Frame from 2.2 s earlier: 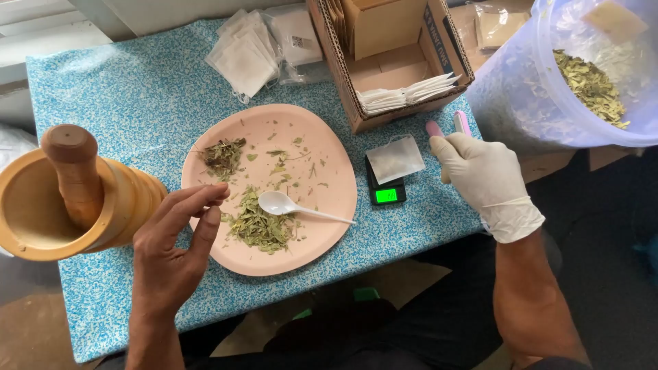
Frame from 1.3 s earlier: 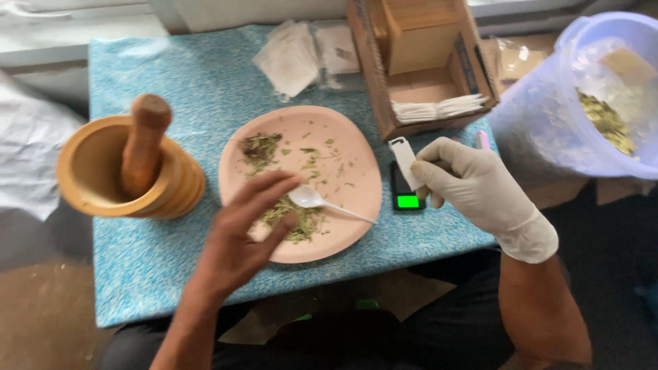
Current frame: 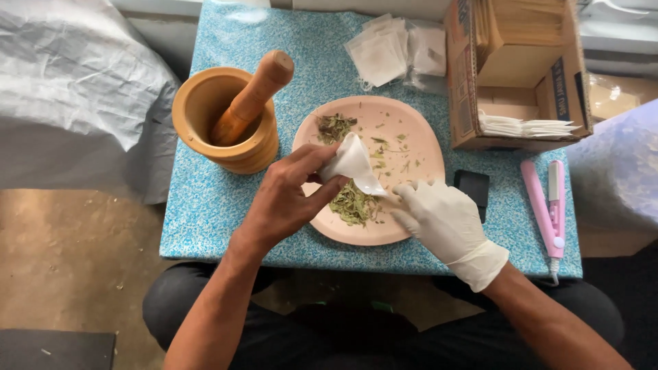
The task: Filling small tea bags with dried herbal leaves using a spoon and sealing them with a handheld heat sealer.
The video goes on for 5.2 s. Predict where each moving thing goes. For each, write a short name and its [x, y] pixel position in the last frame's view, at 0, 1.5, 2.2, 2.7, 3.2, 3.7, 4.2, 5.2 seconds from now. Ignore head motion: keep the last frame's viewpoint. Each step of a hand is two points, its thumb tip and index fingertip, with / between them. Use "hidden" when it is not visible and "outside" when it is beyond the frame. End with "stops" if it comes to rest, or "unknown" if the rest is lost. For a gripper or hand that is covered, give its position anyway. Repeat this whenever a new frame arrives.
white tea bag with herbs: [351, 161] [372, 184] [371, 183] [369, 177] [369, 178] [367, 172] stops
white plastic spoon: [387, 195] [410, 182] [404, 187] [403, 185] [399, 187] [396, 180] [397, 177] [401, 176]
left hand: [343, 180]/[344, 148] [351, 204]/[358, 135] [346, 178]/[349, 128] [342, 171]/[344, 133] [349, 175]/[358, 149] [345, 164]/[356, 138] [342, 165]/[353, 138] [341, 178]/[352, 134]
right hand: [392, 211]/[401, 190] [429, 188]/[417, 175] [415, 193]/[401, 180] [412, 184]/[400, 175] [411, 187]/[398, 179] [406, 183]/[396, 171] [408, 177]/[397, 168] [414, 179]/[399, 171]

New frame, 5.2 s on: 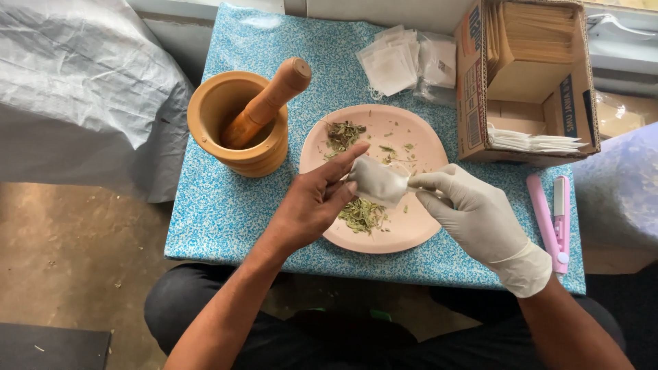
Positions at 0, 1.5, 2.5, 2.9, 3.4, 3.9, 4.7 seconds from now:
white tea bag with herbs: [379, 181] [383, 182] [349, 163] [354, 156] [358, 158] [359, 167] [495, 195]
white plastic spoon: [410, 185] [412, 188] [424, 183] [410, 184] [450, 177] [399, 206] [402, 209]
left hand: [351, 185]/[363, 142] [364, 191]/[372, 167] [323, 161]/[333, 136] [329, 162]/[335, 140] [335, 164]/[333, 126] [340, 173]/[349, 148] [333, 162]/[325, 119]
right hand: [423, 189]/[408, 180] [421, 197]/[411, 185] [445, 195]/[436, 182] [435, 184]/[428, 184] [469, 185]/[469, 174] [410, 216]/[411, 199] [517, 199]/[510, 200]

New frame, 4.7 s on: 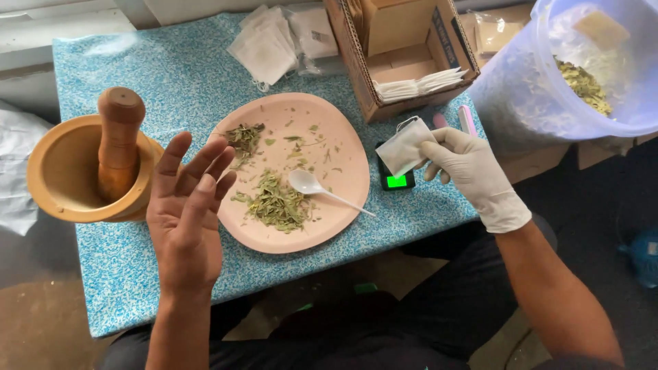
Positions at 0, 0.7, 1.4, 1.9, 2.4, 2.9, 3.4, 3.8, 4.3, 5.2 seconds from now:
white tea bag with herbs: [406, 147] [404, 153] [404, 153] [404, 153] [404, 153] [404, 153] [400, 149] [360, 201] [298, 195] [298, 190]
pink handheld heat sealer: [458, 125] [458, 125] [458, 125] [458, 125] [458, 125] [458, 125] [458, 125] [458, 125] [458, 125] [472, 152]
left hand: [209, 181]/[186, 138] [219, 178]/[208, 144] [223, 170]/[228, 152] [222, 170]/[227, 152] [225, 172]/[231, 157] [232, 172]/[241, 158] [234, 173]/[241, 158] [337, 229]/[327, 201] [292, 201]/[286, 171] [291, 194]/[270, 155]
right hand: [422, 144]/[418, 148] [497, 101]/[482, 99] [470, 112]/[459, 110] [452, 121]/[444, 127] [440, 130]/[435, 137] [430, 137]/[429, 125] [425, 142]/[420, 109] [389, 182]/[349, 145] [439, 126]/[440, 92] [473, 175]/[452, 132]

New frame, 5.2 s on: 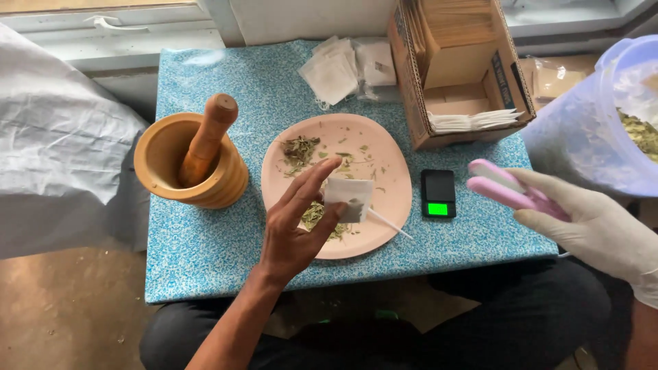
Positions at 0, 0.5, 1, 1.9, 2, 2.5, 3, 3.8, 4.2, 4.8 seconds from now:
white tea bag with herbs: [347, 200] [355, 210] [363, 212] hidden hidden hidden [361, 216] [361, 218] hidden hidden
pink handheld heat sealer: [519, 192] [402, 206] [385, 197] [382, 201] [382, 202] [381, 203] [380, 199] [379, 201] [380, 206] [374, 222]
left hand: [341, 203]/[331, 165] [357, 215]/[352, 176] [356, 207]/[349, 169] [319, 180]/[326, 151] [341, 204]/[346, 171] [361, 223]/[359, 178] [359, 211]/[367, 208] [358, 214]/[365, 217] [338, 207]/[352, 189] [350, 209]/[366, 200]
right hand: [518, 214]/[501, 170] [410, 225]/[396, 188] [391, 211]/[377, 187] [397, 216]/[378, 186] [398, 216]/[379, 188] [397, 215]/[375, 182] [396, 213]/[374, 180] [394, 217]/[374, 182] [394, 217]/[371, 188] [392, 237]/[368, 203]

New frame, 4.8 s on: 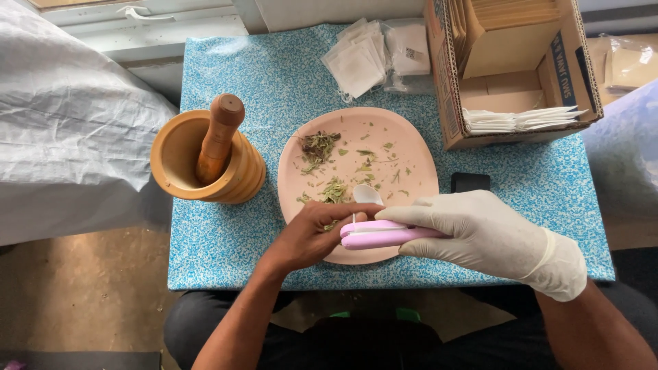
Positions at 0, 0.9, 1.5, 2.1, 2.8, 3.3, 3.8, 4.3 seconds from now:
white tea bag with herbs: hidden [376, 222] [377, 207] [373, 216] [375, 216] [386, 202] [382, 206] [380, 209]
pink handheld heat sealer: [389, 234] [398, 204] [404, 194] [397, 199] [398, 199] [409, 184] [406, 191] [401, 191]
left hand: [362, 220]/[382, 208] [369, 232]/[383, 212] [370, 220]/[382, 199] [387, 233]/[390, 207] [383, 228]/[387, 214] [363, 208]/[378, 194] [366, 209]/[382, 199] [371, 211]/[377, 204]
right hand: [408, 253]/[383, 213] [412, 222]/[397, 186] [415, 210]/[392, 187] [406, 215]/[384, 201] [408, 214]/[387, 196] [419, 198]/[401, 174] [414, 208]/[395, 178] [407, 213]/[397, 179]

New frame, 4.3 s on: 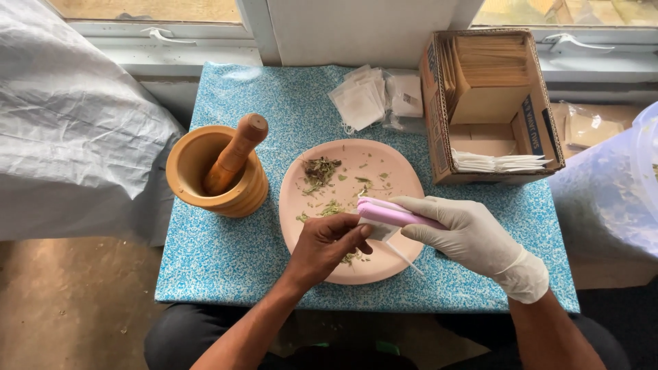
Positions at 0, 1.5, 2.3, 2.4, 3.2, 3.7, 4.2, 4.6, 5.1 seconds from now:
white tea bag with herbs: [378, 229] [370, 224] [382, 222] [386, 223] [361, 201] [359, 195] [372, 204] [404, 251] [393, 240]
pink handheld heat sealer: [398, 215] [388, 221] [413, 214] [415, 214] [504, 209] [527, 224] [519, 228] [576, 257] [576, 257]
left hand: [371, 230]/[376, 225] [366, 219]/[368, 204] [379, 217]/[380, 214] [381, 220]/[382, 215] [350, 204]/[350, 198] [349, 202]/[352, 193] [359, 208]/[364, 203] [393, 251]/[400, 250] [381, 241]/[385, 235]
right hand: [402, 235]/[395, 204] [389, 228]/[388, 196] [406, 226]/[404, 193] [407, 226]/[406, 193] [484, 221]/[491, 189] [511, 240]/[532, 222] [504, 247]/[532, 235] [401, 255]/[381, 198] [391, 233]/[376, 183]

